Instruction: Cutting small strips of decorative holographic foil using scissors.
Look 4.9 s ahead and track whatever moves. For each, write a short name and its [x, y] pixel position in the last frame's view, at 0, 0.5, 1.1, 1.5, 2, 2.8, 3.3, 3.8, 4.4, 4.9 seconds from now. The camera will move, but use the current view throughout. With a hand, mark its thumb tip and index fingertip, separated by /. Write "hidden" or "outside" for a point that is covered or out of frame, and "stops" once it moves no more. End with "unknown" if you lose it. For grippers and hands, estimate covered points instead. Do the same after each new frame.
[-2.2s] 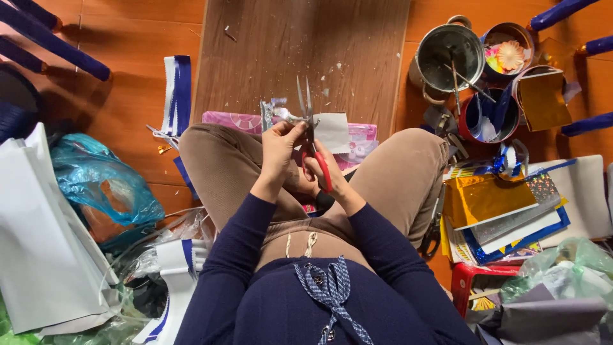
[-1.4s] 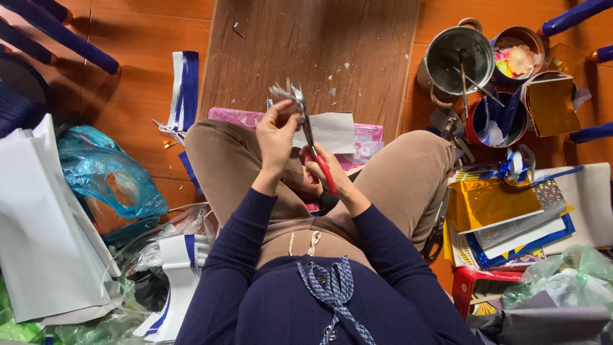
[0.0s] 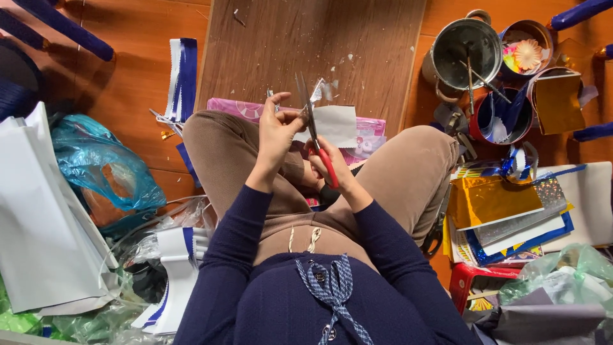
red-handled scissors: [315, 137] [315, 137] [314, 137] [314, 139] [317, 143] [345, 158] [349, 158] [346, 137] [365, 150] [512, 172]
thin holographic foil strip: [318, 93] [324, 109] [325, 121] [322, 129] [314, 124] [351, 152] [347, 128] stops
left hand: [306, 118]/[290, 94] [302, 119]/[288, 92] [306, 122]/[292, 95] [301, 122]/[288, 93] [299, 122]/[289, 95] [332, 138]/[323, 123] [333, 137]/[323, 119] [336, 153]/[335, 132] [314, 162]/[317, 157] [330, 170]/[321, 157]
right hand: [311, 157]/[305, 148] [311, 157]/[305, 147] [311, 158]/[305, 148] [312, 161]/[306, 152] [317, 165]/[313, 160] [345, 175]/[343, 173] [348, 172]/[344, 168] [335, 159]/[344, 140] [351, 156]/[363, 137] [494, 166]/[506, 161]

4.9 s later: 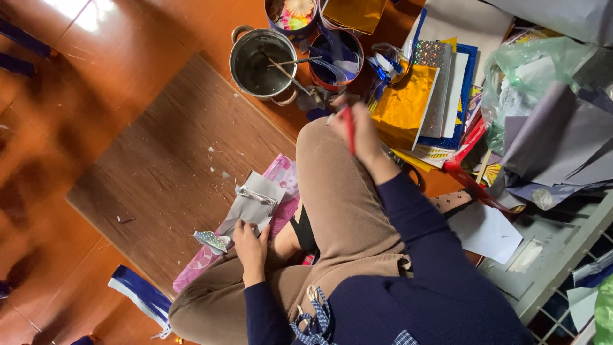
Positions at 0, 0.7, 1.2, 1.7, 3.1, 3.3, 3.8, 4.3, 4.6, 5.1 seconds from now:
red-handled scissors: [347, 110] [373, 37] [379, 32] [282, 115] [250, 200] [247, 209] [225, 230] [229, 217] [264, 239] [270, 229]
folded holographic foil piece: [212, 241] [212, 241] [212, 241] [212, 241] [206, 235] [211, 237] [214, 229] [217, 239] [224, 249] [245, 238]
left hand: [269, 226]/[255, 227] [259, 233]/[255, 224] [255, 231]/[252, 225] [254, 220]/[240, 218] [195, 233]/[193, 235] [194, 240]/[190, 231] [194, 238]/[193, 221] [200, 238]/[207, 227] [211, 232]/[220, 230] [240, 221]/[246, 220]
right hand: [332, 121]/[335, 108] [371, 43]/[372, 41] [383, 34]/[377, 32] [280, 138]/[274, 121] [252, 217]/[247, 200] [246, 226]/[239, 211] [225, 264]/[214, 229] [229, 231]/[225, 223] [257, 253]/[258, 237] [274, 238]/[275, 235]

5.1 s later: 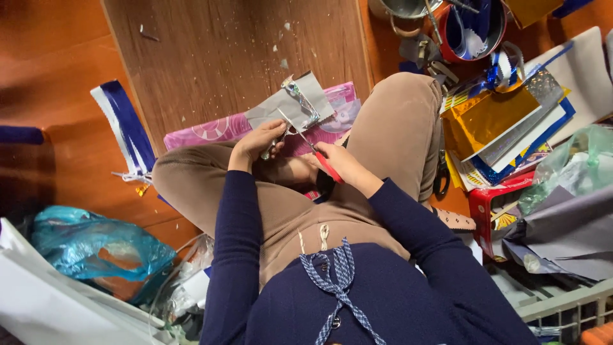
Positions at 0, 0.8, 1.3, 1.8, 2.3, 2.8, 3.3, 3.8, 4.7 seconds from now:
red-handled scissors: [312, 147] [317, 143] [321, 119] [330, 111] [344, 101] [340, 105] [295, 143] stops
folded holographic foil piece: [274, 143] [284, 140] [300, 158] [309, 146] [315, 139] [308, 116] [264, 121] [277, 135] [275, 130]
left hand: [284, 124]/[288, 127] [296, 122]/[297, 126] [308, 141]/[313, 149] [307, 139]/[313, 148] [283, 154]/[290, 158] [290, 125]/[289, 125] [265, 119]/[265, 119] [277, 123]/[276, 124] [274, 120]/[273, 121]
right hand: [312, 157]/[313, 155] [319, 151]/[318, 147] [312, 136]/[313, 113] [322, 126]/[324, 109] [330, 121]/[333, 103] [330, 119]/[332, 107] [293, 159]/[286, 146] [306, 164]/[303, 155] [304, 165]/[299, 156]

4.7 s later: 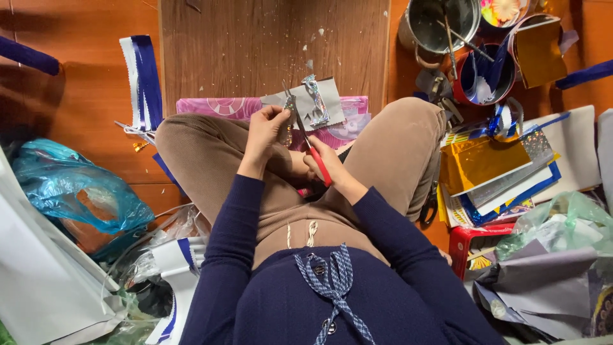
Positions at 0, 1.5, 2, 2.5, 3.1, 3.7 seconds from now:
folded holographic foil piece: [288, 122] [298, 123] [299, 123] [294, 121] [299, 119] [303, 118]
left hand: [291, 113]/[288, 113] [300, 110]/[299, 110] [300, 111]/[298, 111] [299, 109]/[296, 110] [304, 109]/[301, 109] [300, 109]/[302, 109]
right hand: [306, 163]/[304, 153] [312, 154]/[311, 146] [312, 153]/[311, 143] [310, 154]/[309, 146] [316, 150]/[312, 138] [314, 150]/[315, 142]

